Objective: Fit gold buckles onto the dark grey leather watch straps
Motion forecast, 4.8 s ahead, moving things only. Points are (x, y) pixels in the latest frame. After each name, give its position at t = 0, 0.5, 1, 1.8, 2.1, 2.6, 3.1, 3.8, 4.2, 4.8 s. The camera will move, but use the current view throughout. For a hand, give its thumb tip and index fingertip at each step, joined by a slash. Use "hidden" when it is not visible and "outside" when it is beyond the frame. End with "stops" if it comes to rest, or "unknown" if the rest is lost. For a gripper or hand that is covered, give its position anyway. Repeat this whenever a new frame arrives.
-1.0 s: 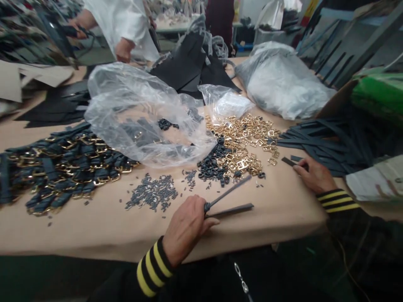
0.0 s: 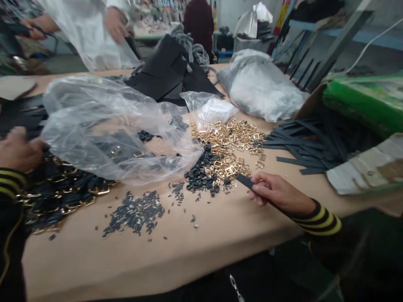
dark grey leather strap: (247, 183) (228, 216) (231, 221) (228, 214) (227, 215) (236, 202) (236, 201) (236, 204) (234, 208) (232, 207)
right hand: (252, 188)/(253, 189) (233, 222)/(234, 222) (234, 232)/(234, 229) (234, 223)/(233, 222) (232, 221)/(232, 223) (236, 204)/(239, 211) (236, 204)/(239, 210) (237, 206)/(242, 214) (236, 210)/(245, 221) (234, 205)/(236, 213)

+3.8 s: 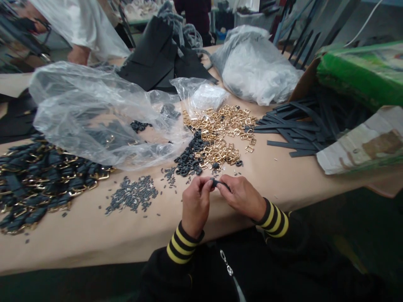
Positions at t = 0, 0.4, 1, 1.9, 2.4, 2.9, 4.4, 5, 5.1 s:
dark grey leather strap: (218, 184) (216, 187) (215, 187) (227, 172) (227, 172) (238, 170) (228, 182) stops
gold buckle: hidden hidden hidden hidden hidden (212, 166) (216, 189) (216, 192) (214, 192)
small dark keeper loop: (213, 182) (214, 186) (215, 186) (220, 165) (220, 165) (230, 159) (219, 170) stops
left hand: (212, 182)/(212, 182) (215, 191)/(216, 184) (213, 186)/(214, 186) (209, 170)/(213, 170) (210, 166)/(211, 167) (210, 169)/(211, 172) (215, 190)/(214, 192) (216, 189)/(218, 199) (214, 191)/(214, 196)
right hand: (219, 186)/(223, 192) (218, 189)/(226, 198) (217, 185)/(219, 193) (229, 178)/(230, 183) (229, 178)/(230, 183) (229, 175)/(227, 174) (219, 191)/(221, 195) stops

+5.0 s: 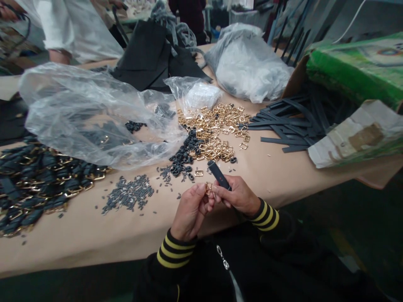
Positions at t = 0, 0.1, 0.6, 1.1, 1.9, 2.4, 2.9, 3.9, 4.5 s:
dark grey leather strap: (222, 180) (221, 179) (221, 179) (223, 177) (216, 197) (210, 192) (208, 192) (206, 194) (214, 199)
gold buckle: (208, 188) (208, 188) (209, 189) (210, 186) (207, 193) (218, 197) (215, 199) stops
left hand: (209, 185)/(211, 194) (207, 186)/(207, 192) (208, 186)/(208, 197) (209, 187)/(210, 190) (210, 190)/(209, 194) (217, 196)/(217, 195) (212, 192)/(213, 197) (214, 195)/(215, 198) (213, 200)/(214, 195)
right hand: (212, 188)/(214, 193) (211, 188)/(214, 192) (212, 189)/(215, 194) (214, 186)/(217, 190) (221, 198)/(220, 200) (220, 198)/(217, 198) (219, 197)/(220, 198) (219, 200)/(223, 195) (219, 199)/(219, 199)

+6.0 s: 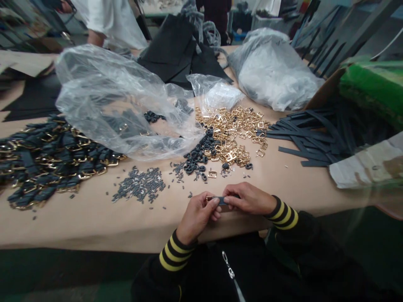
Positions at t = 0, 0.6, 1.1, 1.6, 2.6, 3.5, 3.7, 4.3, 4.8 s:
dark grey leather strap: (221, 201) (209, 195) (225, 194) (232, 198) (244, 190) (239, 210) (237, 211) (235, 214) (237, 211)
gold buckle: (208, 200) (196, 197) (206, 198) (211, 201) hidden (217, 207) hidden hidden hidden
small dark keeper loop: (204, 178) (198, 175) (226, 189) (231, 197) hidden (234, 209) hidden hidden hidden
left hand: (221, 198)/(219, 204) (208, 195)/(206, 200) (218, 196)/(216, 201) (223, 197)/(221, 204) (225, 202)/(228, 206) (229, 203)/(226, 210) (231, 204)/(228, 210) (232, 208)/(230, 215) (232, 204)/(231, 209)
right hand: (225, 199)/(225, 202) (205, 175)/(202, 175) (225, 193)/(225, 193) (229, 197)/(228, 198) (227, 209)/(230, 208) (243, 215)/(250, 224) (238, 214)/(245, 226) (236, 215)/(241, 226) (236, 212)/(240, 222)

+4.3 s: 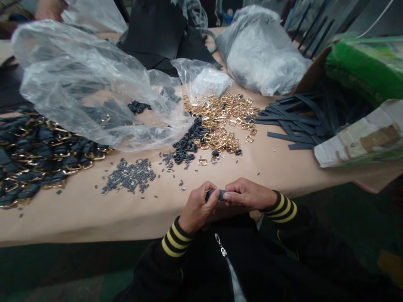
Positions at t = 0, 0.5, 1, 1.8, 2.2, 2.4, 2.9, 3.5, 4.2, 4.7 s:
dark grey leather strap: (220, 195) (222, 192) (225, 166) (228, 167) stops
dark grey leather strap: (286, 138) (286, 138) (286, 138) (219, 175) (222, 187) (230, 180) (238, 165) (224, 183) (221, 188) (230, 203)
left hand: (220, 191)/(218, 198) (220, 188)/(220, 193) (215, 174)/(213, 169) (213, 171)/(215, 180) (201, 171)/(201, 182) (202, 172)/(209, 176) (218, 184)/(218, 191) (209, 178)/(214, 188) (208, 178)/(209, 192) (205, 173)/(202, 185)
right hand: (223, 198)/(229, 208) (223, 195)/(228, 204) (230, 164)/(230, 164) (225, 175)/(221, 177) (230, 192)/(230, 194) (227, 178)/(232, 184) (237, 167)/(239, 174) (226, 181)/(223, 184) (223, 191)/(222, 193) (216, 192)/(209, 192)

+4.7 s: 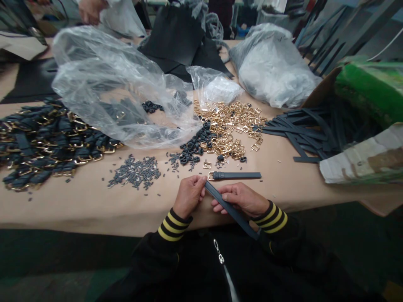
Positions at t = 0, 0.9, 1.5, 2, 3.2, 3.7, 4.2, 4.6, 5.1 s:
dark grey leather strap: (230, 209) (216, 191) (216, 191) (233, 180) (236, 170) (233, 157) (219, 171) (224, 187) (221, 187)
small dark keeper loop: hidden hidden hidden hidden (214, 156) (206, 163) (209, 169) (212, 177) (216, 186)
left hand: (209, 176)/(205, 188) (208, 183)/(205, 180) (215, 194)/(219, 190) (200, 180)/(206, 178) (215, 156)/(217, 157) (205, 162)/(204, 163) (210, 170)/(205, 174) (219, 187)/(214, 187) (217, 183)/(214, 180)
right hand: (219, 196)/(212, 196) (218, 194)/(216, 193) (215, 196)/(214, 196) (227, 179)/(228, 180) (220, 153)/(221, 157) (222, 153)/(225, 160) (222, 172)/(223, 179) (227, 186)/(226, 193) (222, 183)/(221, 185)

